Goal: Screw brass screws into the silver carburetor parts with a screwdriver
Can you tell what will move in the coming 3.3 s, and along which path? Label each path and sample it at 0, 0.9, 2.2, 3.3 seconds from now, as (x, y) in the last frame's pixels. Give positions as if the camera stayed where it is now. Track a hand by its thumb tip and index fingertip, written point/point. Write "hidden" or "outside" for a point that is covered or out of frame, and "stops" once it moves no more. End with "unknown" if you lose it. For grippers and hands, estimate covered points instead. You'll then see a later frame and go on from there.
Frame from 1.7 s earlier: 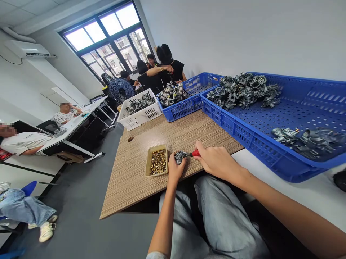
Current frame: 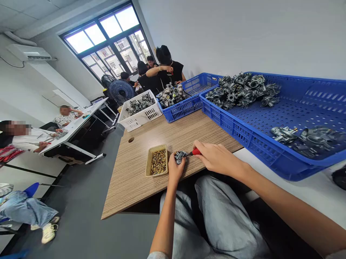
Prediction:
right hand: (199, 154)/(197, 153) (200, 148)/(202, 146) (199, 154)/(198, 153) (198, 155)/(197, 154)

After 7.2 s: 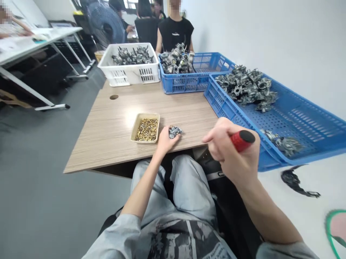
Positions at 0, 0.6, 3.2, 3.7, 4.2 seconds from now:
red-handled screwdriver: (232, 142) (199, 124) hidden hidden (259, 131)
right hand: (212, 131)/(206, 144) (201, 127)/(201, 124) unknown

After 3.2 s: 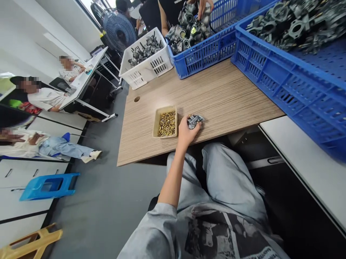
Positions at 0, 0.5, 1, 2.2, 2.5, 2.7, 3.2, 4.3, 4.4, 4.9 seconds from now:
red-handled screwdriver: hidden hidden (344, 105) (218, 117) (218, 117) (217, 118) (217, 119) (223, 110) (228, 106) (223, 112)
left hand: (200, 123)/(195, 117) (200, 123)/(195, 117) (200, 123)/(195, 116) (199, 123)/(195, 116) (199, 123)/(195, 116) (199, 123)/(195, 116) (199, 123)/(195, 116) (195, 119)/(193, 115) (193, 117)/(192, 117) (199, 121)/(190, 117)

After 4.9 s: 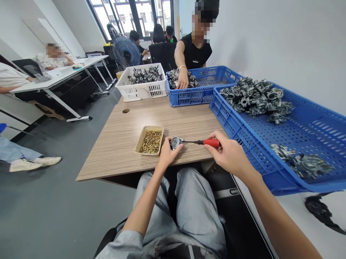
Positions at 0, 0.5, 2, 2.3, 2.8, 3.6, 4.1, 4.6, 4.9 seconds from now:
red-handled screwdriver: (202, 142) (203, 143) (198, 146) (196, 147) (192, 151) (198, 145) stops
left hand: (181, 145)/(174, 139) (185, 149)/(178, 140) (185, 149)/(181, 135) stops
right hand: (206, 146)/(210, 144) (206, 146)/(209, 144) (199, 146)/(204, 147) (198, 147)/(203, 148) (195, 155)/(197, 156) (203, 147)/(204, 146) (202, 148)/(203, 146) stops

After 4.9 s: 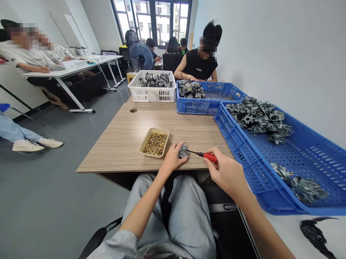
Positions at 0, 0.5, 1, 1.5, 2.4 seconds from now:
red-handled screwdriver: (203, 155) (201, 157) (200, 157) (201, 157) (206, 144)
right hand: (206, 159)/(207, 157) (203, 160)/(208, 161) (202, 159)/(208, 162) (206, 161)/(207, 162) (207, 149)/(208, 148)

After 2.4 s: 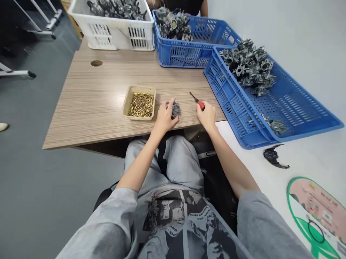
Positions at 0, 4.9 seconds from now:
red-handled screwdriver: (197, 101) (190, 99)
left hand: (177, 117)/(175, 98) (176, 114)/(176, 112)

